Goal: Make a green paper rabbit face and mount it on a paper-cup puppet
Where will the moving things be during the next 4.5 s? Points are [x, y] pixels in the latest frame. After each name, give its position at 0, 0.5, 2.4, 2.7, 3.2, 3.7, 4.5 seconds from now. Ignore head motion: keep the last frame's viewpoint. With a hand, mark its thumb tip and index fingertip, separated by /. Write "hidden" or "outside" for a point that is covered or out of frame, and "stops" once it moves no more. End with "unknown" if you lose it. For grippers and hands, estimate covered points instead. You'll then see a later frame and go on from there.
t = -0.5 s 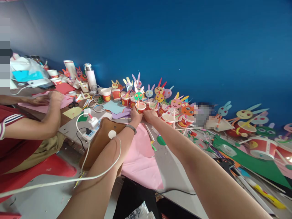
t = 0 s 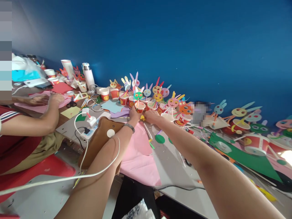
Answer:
larger yellow paper piece: [142, 117] [146, 127] [160, 150] stops
left hand: [141, 114]/[137, 106] [142, 115]/[138, 106] [143, 112]/[132, 102] stops
right hand: [143, 120]/[143, 116] [152, 132]/[151, 133] [168, 158]/[166, 161] stops

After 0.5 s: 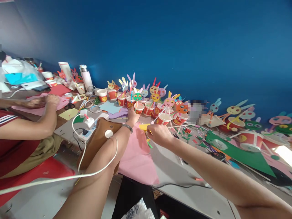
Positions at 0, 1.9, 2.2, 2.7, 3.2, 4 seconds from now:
larger yellow paper piece: [144, 127] [158, 149] stops
left hand: [140, 115]/[136, 106] [141, 112]/[130, 102] stops
right hand: [149, 131]/[149, 132] [166, 157]/[164, 159] stops

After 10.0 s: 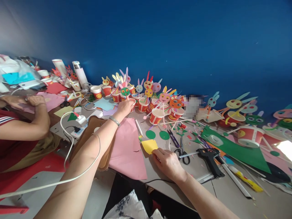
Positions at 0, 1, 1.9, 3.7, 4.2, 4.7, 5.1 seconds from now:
left hand: [132, 104]/[134, 106] [149, 121]/[145, 123] [127, 95]/[126, 94] [122, 93]/[122, 94] [132, 100]/[128, 100] [133, 100]/[130, 102] [132, 100]/[129, 103]

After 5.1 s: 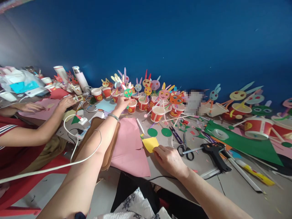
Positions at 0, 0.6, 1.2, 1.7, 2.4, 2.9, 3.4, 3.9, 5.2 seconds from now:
larger yellow paper piece: [151, 144] [151, 145] [151, 144] [151, 143] [160, 136] [160, 139] [161, 134] [167, 132] [167, 133]
right hand: [157, 151]/[156, 153] [157, 151]/[156, 154] [158, 151]/[156, 153] [157, 150]/[156, 152] [162, 145]/[162, 148] [160, 139]/[163, 138] [162, 135]/[163, 143] [165, 133]/[164, 139] [166, 133]/[166, 143]

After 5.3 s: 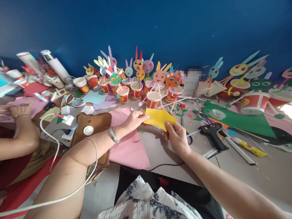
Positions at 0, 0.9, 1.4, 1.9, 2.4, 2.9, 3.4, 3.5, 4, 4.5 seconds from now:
larger yellow paper piece: [166, 120] [169, 122] [160, 126] [163, 123] [160, 127] [157, 131] [156, 136] [156, 136] [147, 140] [147, 140]
smaller yellow paper piece: [151, 117] [149, 111] [153, 122] [158, 124] [156, 127] [153, 131] [154, 131] [154, 131] [142, 135] [144, 138]
small pink paper scrap: [135, 136] [135, 136] [135, 136] [135, 136] [130, 134] [125, 134] [126, 135] [126, 135] hidden hidden
left hand: [155, 117]/[145, 120] [148, 111]/[144, 113] [149, 120]/[146, 122] [136, 124]/[140, 129] [127, 126]/[129, 132] [120, 124]/[125, 132] [120, 124]/[125, 132] [121, 124]/[125, 132] [129, 125]/[134, 129] [136, 130]/[139, 132]
right hand: [166, 120]/[166, 130] [171, 121]/[171, 129] [161, 127]/[163, 131] [162, 124]/[170, 126] [159, 125]/[165, 126] [156, 128]/[162, 130] [157, 130]/[161, 131] [157, 130]/[161, 131] [152, 137]/[149, 137] [152, 139]/[147, 134]

